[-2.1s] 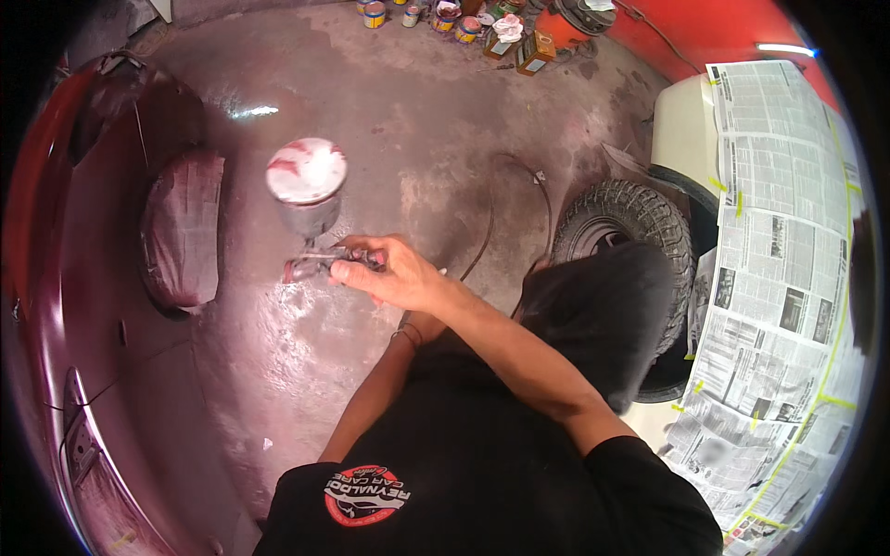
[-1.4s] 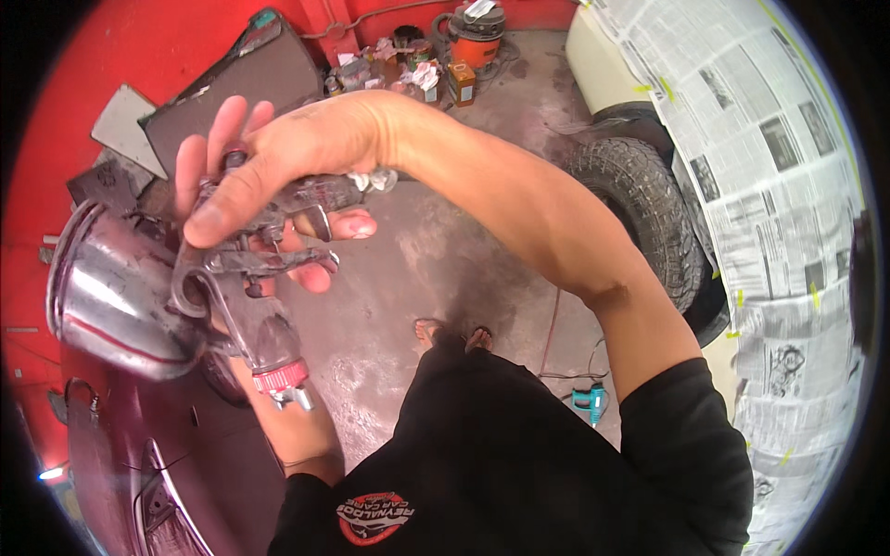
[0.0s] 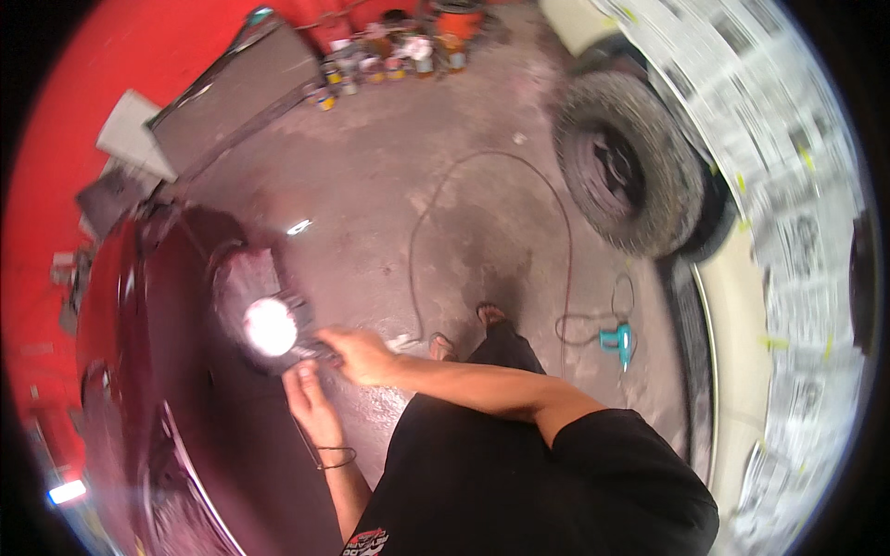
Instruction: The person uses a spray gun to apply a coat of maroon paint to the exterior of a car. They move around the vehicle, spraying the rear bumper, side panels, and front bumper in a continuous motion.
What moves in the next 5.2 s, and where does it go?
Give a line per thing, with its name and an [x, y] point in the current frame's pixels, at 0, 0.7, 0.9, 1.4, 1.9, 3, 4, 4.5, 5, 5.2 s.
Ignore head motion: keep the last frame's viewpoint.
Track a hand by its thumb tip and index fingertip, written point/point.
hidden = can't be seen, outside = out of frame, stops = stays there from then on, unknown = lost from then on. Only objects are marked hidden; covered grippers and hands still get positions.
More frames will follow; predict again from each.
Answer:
metal paint spray gun: [288, 343] [538, 154] [554, 147] [490, 116] [479, 94] [379, 391] [344, 402] [382, 515] [380, 513] [352, 466]
long reddish air hose: [480, 153] [433, 213] [443, 210] [542, 279] [543, 251] [489, 466] [414, 477] [446, 531] [439, 531] [417, 510]
left hand: [307, 370]/[313, 366] [561, 205]/[562, 194] [574, 188]/[568, 185] [503, 211]/[472, 181] [535, 302]/[525, 291] [485, 522]/[483, 518] [430, 499]/[427, 499] [453, 553]/[453, 554] [437, 546]/[437, 547] [422, 529]/[421, 530]
right hand: [332, 359]/[317, 333] [547, 199]/[547, 204] [560, 185]/[561, 194] [502, 117]/[489, 147] [493, 92]/[481, 126] [386, 398]/[393, 401] [344, 405]/[352, 406] [391, 517]/[398, 513] [389, 515]/[398, 511] [358, 469]/[369, 468]

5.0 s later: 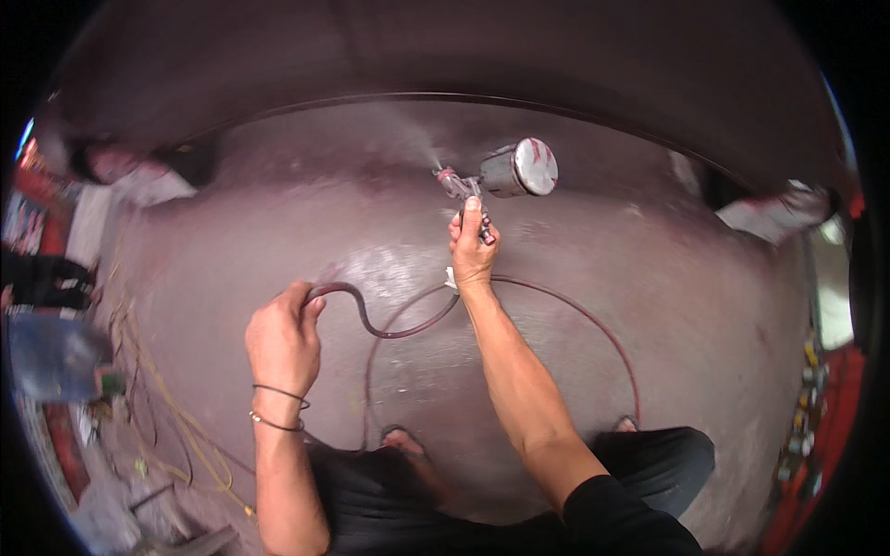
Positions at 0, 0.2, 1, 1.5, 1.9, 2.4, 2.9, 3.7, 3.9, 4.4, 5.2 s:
metal paint spray gun: [487, 179] [650, 210] [732, 243] [397, 164] [677, 201] [825, 286] [812, 271] [772, 207] [803, 255] hidden [801, 215]
long reddish air hose: [382, 335] [512, 314] [523, 379] [325, 438] [462, 457] [690, 420] [626, 441] [544, 489] [670, 463] [824, 371] [580, 501]
left hand: [317, 299]/[308, 293] [424, 293]/[417, 283] [401, 441]/[399, 424] [249, 515]/[244, 501] [345, 540]/[339, 524] [613, 520]/[601, 501] [533, 554]/[513, 534] outside/[429, 545] [615, 533]/[603, 512] [814, 429]/[800, 412] outside
right hand: [472, 200]/[457, 225] [637, 217]/[610, 233] [718, 240]/[696, 266] [369, 196]/[361, 250] [664, 218]/[638, 262] [821, 288]/[807, 305] [807, 270]/[793, 292] [793, 225]/[746, 249] [809, 278]/[787, 300] unknown

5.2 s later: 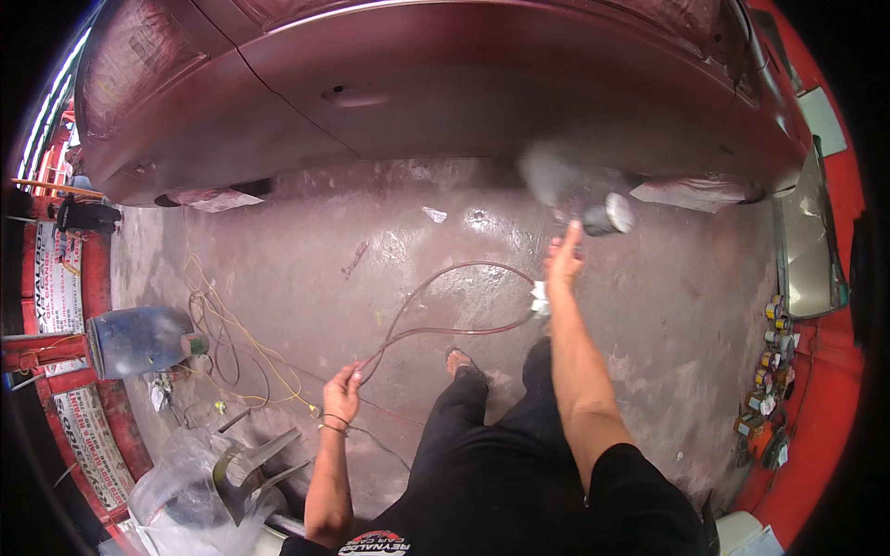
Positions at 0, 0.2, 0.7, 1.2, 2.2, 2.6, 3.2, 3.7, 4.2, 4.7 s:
metal paint spray gun: [591, 220] [477, 214] [650, 254] [635, 287] [443, 257] [377, 260] [241, 233] [345, 243] [353, 261] [216, 231]
long reddish air hose: [438, 331] [400, 342] [499, 335] [446, 298] [340, 284] [303, 275] [236, 282] [303, 274] [285, 271] [198, 286]
left hand: [359, 373]/[359, 364] [332, 365]/[331, 358] [423, 341]/[425, 332] [388, 309]/[394, 304] [290, 316]/[293, 311] [274, 318]/[279, 316] [232, 320]/[236, 319] [271, 328]/[276, 325] [253, 309]/[259, 307] [170, 317]/[173, 314]
right hand: [577, 225]/[560, 245] [468, 239]/[460, 257] [639, 262]/[618, 273] [629, 280]/[608, 289] [437, 257]/[429, 261] [377, 259]/[371, 259] [239, 240]/[239, 247] [341, 243]/[344, 250] [348, 253]/[350, 262] [210, 245]/[212, 252]

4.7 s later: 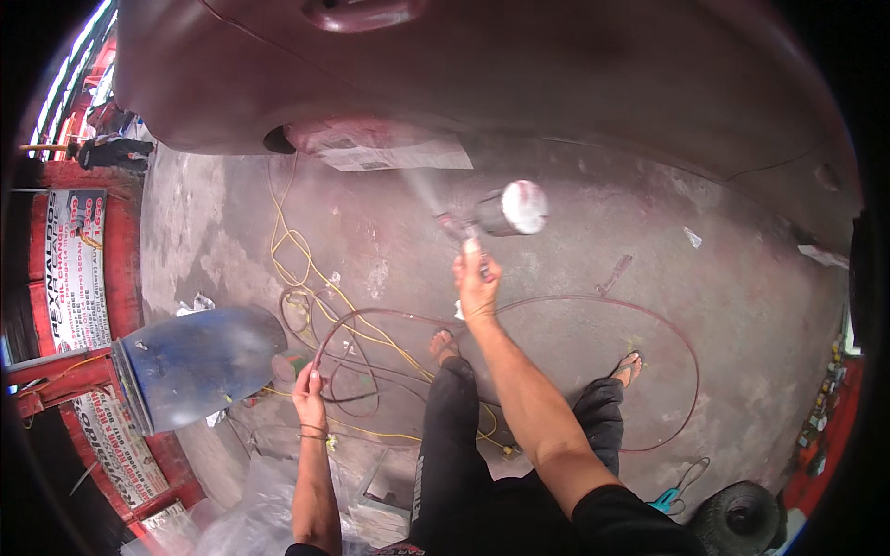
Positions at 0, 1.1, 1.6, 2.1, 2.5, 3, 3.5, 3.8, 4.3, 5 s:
metal paint spray gun: [487, 220] [827, 370] [758, 294] [466, 213] [666, 216] [833, 366] [765, 276] [545, 198] [736, 233] hidden
long reddish air hose: [375, 310] [716, 353] [572, 335] [391, 356] [528, 345] [712, 357] [555, 338] [418, 340] [530, 338] [700, 351]
left hand: [318, 372]/[318, 364] [644, 392]/[637, 380] [474, 388]/[472, 378] [345, 422]/[345, 413] [450, 388]/[446, 376] [638, 356]/[638, 339] [456, 365]/[455, 350] [357, 395]/[357, 384] [437, 376]/[435, 366] [604, 360]/[605, 342]
right hand: [472, 247]/[463, 260] [825, 359]/[809, 357] [752, 293]/[725, 305] [451, 254]/[446, 268] [650, 242]/[633, 268] [834, 339]/[817, 332] [750, 280]/[719, 296] [522, 239]/[507, 264] [723, 259]/[689, 283] [849, 363]/[827, 363]

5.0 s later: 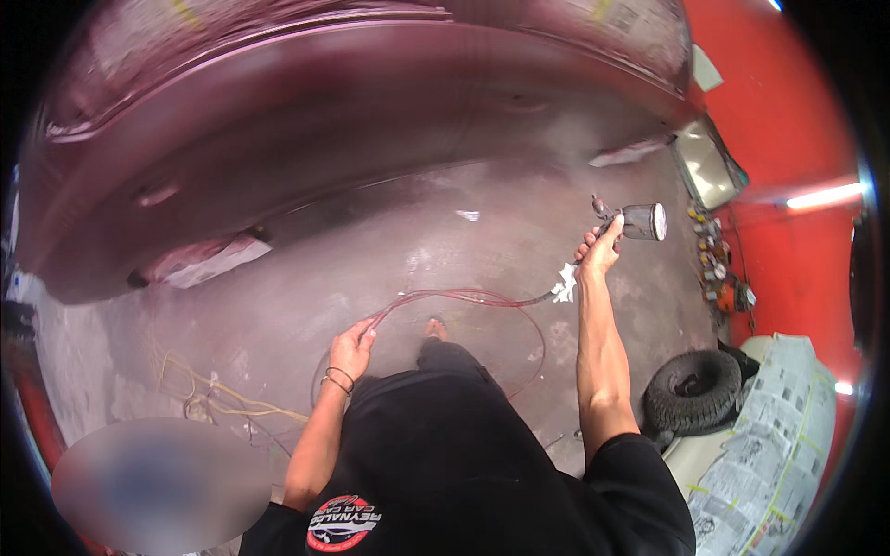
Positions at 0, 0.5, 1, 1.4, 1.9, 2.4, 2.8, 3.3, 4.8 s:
metal paint spray gun: [626, 220] [317, 208] [242, 221] [586, 178] [676, 215] [244, 176] [210, 145] [657, 127] [619, 191]
long reddish air hose: [452, 295] [283, 351] [284, 352] [435, 302] [472, 296] [297, 349] [294, 351] [488, 255] [486, 297]
left hand: [372, 334]/[371, 323] [250, 412]/[248, 404] [263, 419]/[261, 411] [362, 346]/[358, 335] [379, 371]/[382, 373] [301, 437]/[304, 435] [314, 435]/[320, 432] [406, 335]/[402, 332] [468, 347]/[464, 345]
right hand: [620, 218]/[596, 234] [303, 238]/[305, 262] [239, 260]/[242, 275] [580, 193]/[556, 215] [669, 207]/[643, 217] [239, 224]/[245, 236] [201, 196]/[215, 223] [649, 128]/[628, 147] [626, 211]/[609, 216]

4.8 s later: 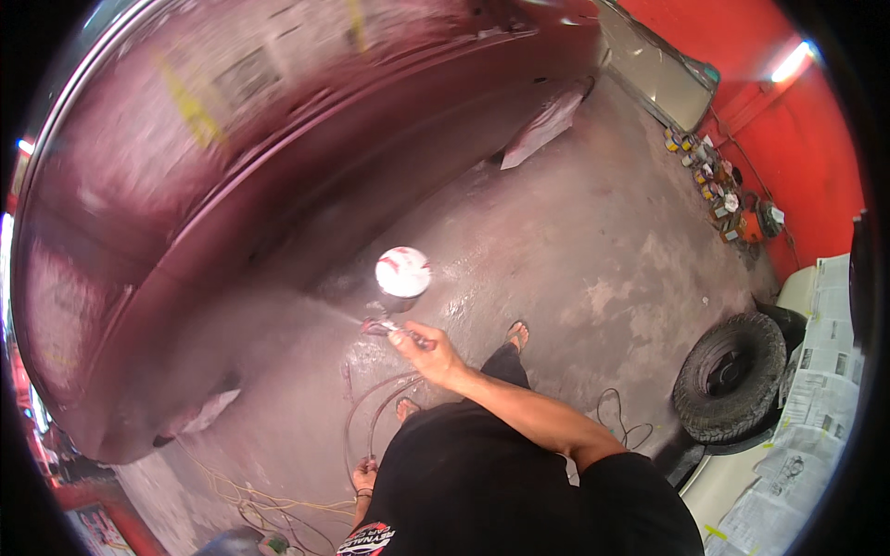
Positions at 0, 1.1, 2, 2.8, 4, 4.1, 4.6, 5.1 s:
metal paint spray gun: [395, 299] [650, 95] [645, 107] [667, 120] [442, 270] [400, 291] [232, 449] [156, 494]
long reddish air hose: [385, 403] [551, 217] [595, 183] [614, 172] [534, 359] [520, 369] [450, 433] [361, 466]
left hand: [372, 458]/[371, 455] [511, 270]/[509, 271] [605, 219]/[596, 222] [630, 215]/[615, 215] [609, 418]/[598, 424] [605, 421]/[596, 428] [562, 461]/[555, 470] [465, 515]/[470, 517]
right hand: [395, 336]/[398, 335] [653, 103]/[645, 120] [649, 117]/[646, 125] [662, 117]/[655, 130] [477, 288]/[465, 295] [429, 311]/[422, 318] [266, 463]/[263, 458] [174, 502]/[178, 500]

